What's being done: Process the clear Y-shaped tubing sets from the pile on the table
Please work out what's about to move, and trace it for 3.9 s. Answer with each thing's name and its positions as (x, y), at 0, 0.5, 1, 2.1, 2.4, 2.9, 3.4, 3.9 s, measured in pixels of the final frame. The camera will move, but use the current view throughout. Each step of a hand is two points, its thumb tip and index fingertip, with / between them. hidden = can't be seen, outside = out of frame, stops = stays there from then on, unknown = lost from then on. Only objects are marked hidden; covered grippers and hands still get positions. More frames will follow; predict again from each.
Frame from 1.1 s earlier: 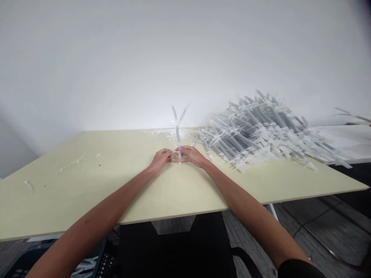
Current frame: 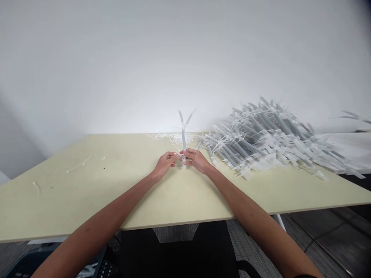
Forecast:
clear Y-shaped tubing set: (183, 136) (186, 139) (194, 144) (194, 142) (193, 140) (197, 132) stops
left hand: (178, 155)/(178, 156) (183, 159)/(181, 160) (179, 156)/(179, 155) (176, 155)/(176, 157) (177, 155)/(177, 158) (174, 150)/(175, 147) (178, 152)/(180, 152) (177, 159)/(180, 161)
right hand: (184, 153)/(182, 154) (185, 150)/(182, 150) (183, 152)/(184, 151) (181, 153)/(183, 152) (181, 154)/(183, 152) (189, 149)/(189, 148) (187, 151)/(185, 151) (188, 152)/(186, 152)

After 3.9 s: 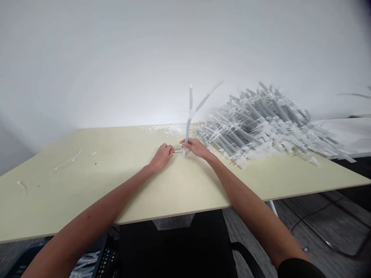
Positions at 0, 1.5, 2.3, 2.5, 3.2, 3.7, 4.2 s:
left hand: (171, 151)/(175, 153) (179, 153)/(178, 156) (175, 153)/(175, 158) stops
right hand: (183, 143)/(181, 144) (178, 145)/(180, 148) (180, 155)/(180, 149) (180, 154)/(180, 149) (180, 154)/(180, 149) stops

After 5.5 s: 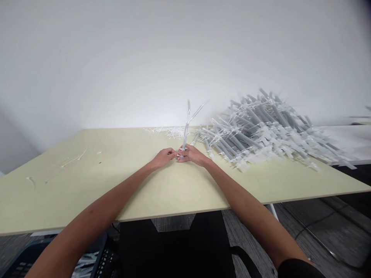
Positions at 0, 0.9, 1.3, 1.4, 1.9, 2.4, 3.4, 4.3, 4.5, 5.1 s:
clear Y-shaped tubing set: (186, 130) (184, 129) (185, 130) (185, 130) (188, 130) (188, 128) (194, 131) (196, 131) (194, 134) (197, 131)
left hand: (177, 153)/(176, 157) (175, 155)/(174, 157) (174, 155)/(172, 156) (174, 154)/(172, 156) (179, 152)/(177, 160) (178, 152)/(176, 162) (177, 148)/(177, 154) (177, 149)/(175, 151) (178, 150)/(176, 151) (173, 149)/(173, 147)

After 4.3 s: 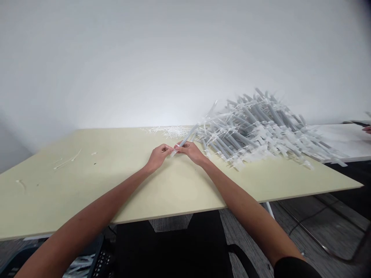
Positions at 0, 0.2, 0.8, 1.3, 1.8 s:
left hand: (173, 149)/(172, 151) (175, 150)/(173, 151) (170, 149)/(170, 147) (167, 139)/(167, 139) (165, 142)/(165, 143)

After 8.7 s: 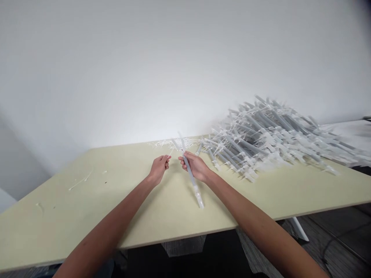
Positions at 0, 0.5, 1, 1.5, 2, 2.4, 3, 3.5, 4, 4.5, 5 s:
clear Y-shaped tubing set: (188, 166) (188, 174) (190, 172) (191, 171) (190, 171) (190, 171) (189, 171) (189, 169) (190, 167) (186, 170) (187, 170)
white zip tie: (172, 158) (175, 164) (178, 164) stops
left hand: (169, 156)/(171, 160) (172, 161)/(173, 165) (175, 163)/(178, 165) (176, 164)/(177, 167) (177, 164)/(177, 168) (176, 164)/(177, 168) (176, 163)/(176, 168) (174, 164)/(174, 168) (175, 165)/(173, 168) (175, 160)/(177, 165) (177, 161)/(180, 170)
right hand: (184, 155)/(184, 154) (182, 155)/(180, 159) (182, 152)/(182, 158) (179, 159)/(182, 161) (179, 160)/(181, 160) (179, 159)/(182, 159) (178, 162)/(179, 157) (178, 160)/(179, 157) (181, 156)/(181, 158) (179, 156)/(176, 159) (180, 155)/(176, 162)

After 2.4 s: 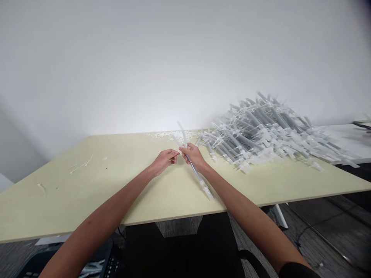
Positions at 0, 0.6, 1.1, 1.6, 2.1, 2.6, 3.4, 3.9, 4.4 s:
white zip tie: (179, 152) (179, 151) (179, 151) (179, 152) (179, 150) (179, 151) (178, 151) (177, 148) (184, 146)
left hand: (178, 152)/(178, 156) (178, 151)/(178, 156) (176, 153)/(175, 156) (176, 153)/(175, 156) (177, 149)/(178, 153) (179, 150)/(181, 158) (176, 148)/(179, 156) (166, 145)/(167, 143) (176, 144)/(177, 145)
right hand: (181, 148)/(183, 148) (179, 151)/(181, 147) (180, 148)/(181, 147) (183, 145)/(182, 148) (182, 145)/(178, 148) (182, 144)/(178, 151) (183, 143)/(177, 145) (184, 144)/(182, 143) (192, 144)/(192, 140)

